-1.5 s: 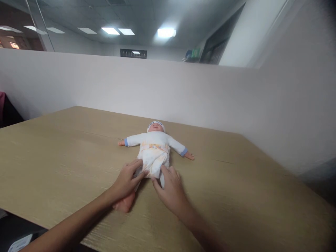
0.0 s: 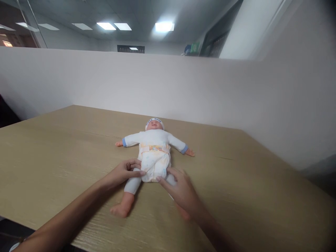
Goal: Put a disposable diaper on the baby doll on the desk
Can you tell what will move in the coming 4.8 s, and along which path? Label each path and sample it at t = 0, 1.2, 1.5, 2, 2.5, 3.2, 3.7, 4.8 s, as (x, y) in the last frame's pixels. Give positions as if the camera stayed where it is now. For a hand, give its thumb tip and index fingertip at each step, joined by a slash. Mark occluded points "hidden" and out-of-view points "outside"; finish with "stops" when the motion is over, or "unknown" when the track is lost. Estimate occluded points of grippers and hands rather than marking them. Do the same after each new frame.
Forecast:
left hand: (146, 173)/(145, 168) (145, 164)/(143, 173) (147, 167)/(149, 169) (147, 158)/(148, 167) (146, 159)/(147, 162) (149, 179)/(149, 173) (149, 172)/(151, 166) (148, 185)/(146, 176)
right hand: (159, 176)/(162, 177) (161, 170)/(162, 174) (161, 169)/(159, 168) (163, 167)/(159, 165) (163, 166)/(159, 164) (159, 180)/(159, 175) (161, 174)/(159, 171) (155, 183)/(155, 176)

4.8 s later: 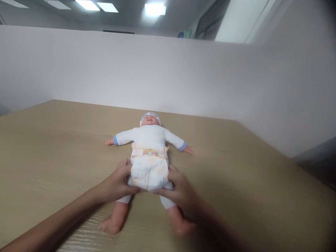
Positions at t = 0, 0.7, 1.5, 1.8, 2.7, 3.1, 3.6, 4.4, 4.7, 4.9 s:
left hand: (143, 190)/(142, 179) (138, 190)/(143, 179) (137, 188)/(142, 176) (140, 191)/(142, 176) (132, 183)/(143, 172) (134, 183)/(144, 170) (137, 173)/(146, 168) (136, 162)/(143, 167) (134, 159)/(143, 163) (134, 156)/(144, 160)
right hand: (151, 189)/(151, 180) (150, 190)/(148, 182) (155, 199)/(152, 181) unknown

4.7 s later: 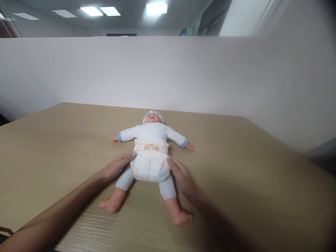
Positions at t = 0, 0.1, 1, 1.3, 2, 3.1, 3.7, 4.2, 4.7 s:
left hand: (137, 153)/(145, 158) (136, 150)/(146, 155) (137, 152)/(145, 158) (136, 154)/(144, 158) (134, 159)/(142, 162) (146, 169)/(147, 169) (145, 170)/(147, 170) (144, 182)/(146, 168) (143, 186)/(146, 168)

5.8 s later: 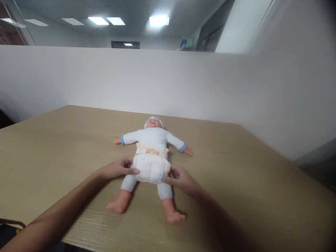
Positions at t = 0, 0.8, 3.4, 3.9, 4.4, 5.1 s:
baby doll in white onesie: (152, 152) (152, 151) outside outside outside outside
white printed disposable diaper: (151, 166) (151, 166) outside outside outside outside
left hand: (138, 173)/(143, 170) (130, 145)/(128, 140) unknown
right hand: (160, 178)/(156, 169) (180, 150)/(182, 149) outside outside outside outside

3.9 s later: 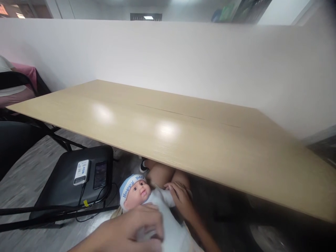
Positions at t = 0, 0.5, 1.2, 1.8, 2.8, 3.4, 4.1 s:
white printed disposable diaper: (190, 242) outside outside outside stops
left hand: (160, 251)/(149, 249) (75, 177)/(81, 180) (98, 171)/(98, 165) (98, 171)/(98, 165) (92, 176)/(97, 163) (99, 170)/(100, 164) (103, 176)/(102, 168)
right hand: (171, 187)/(166, 189) (174, 187)/(170, 192) stops

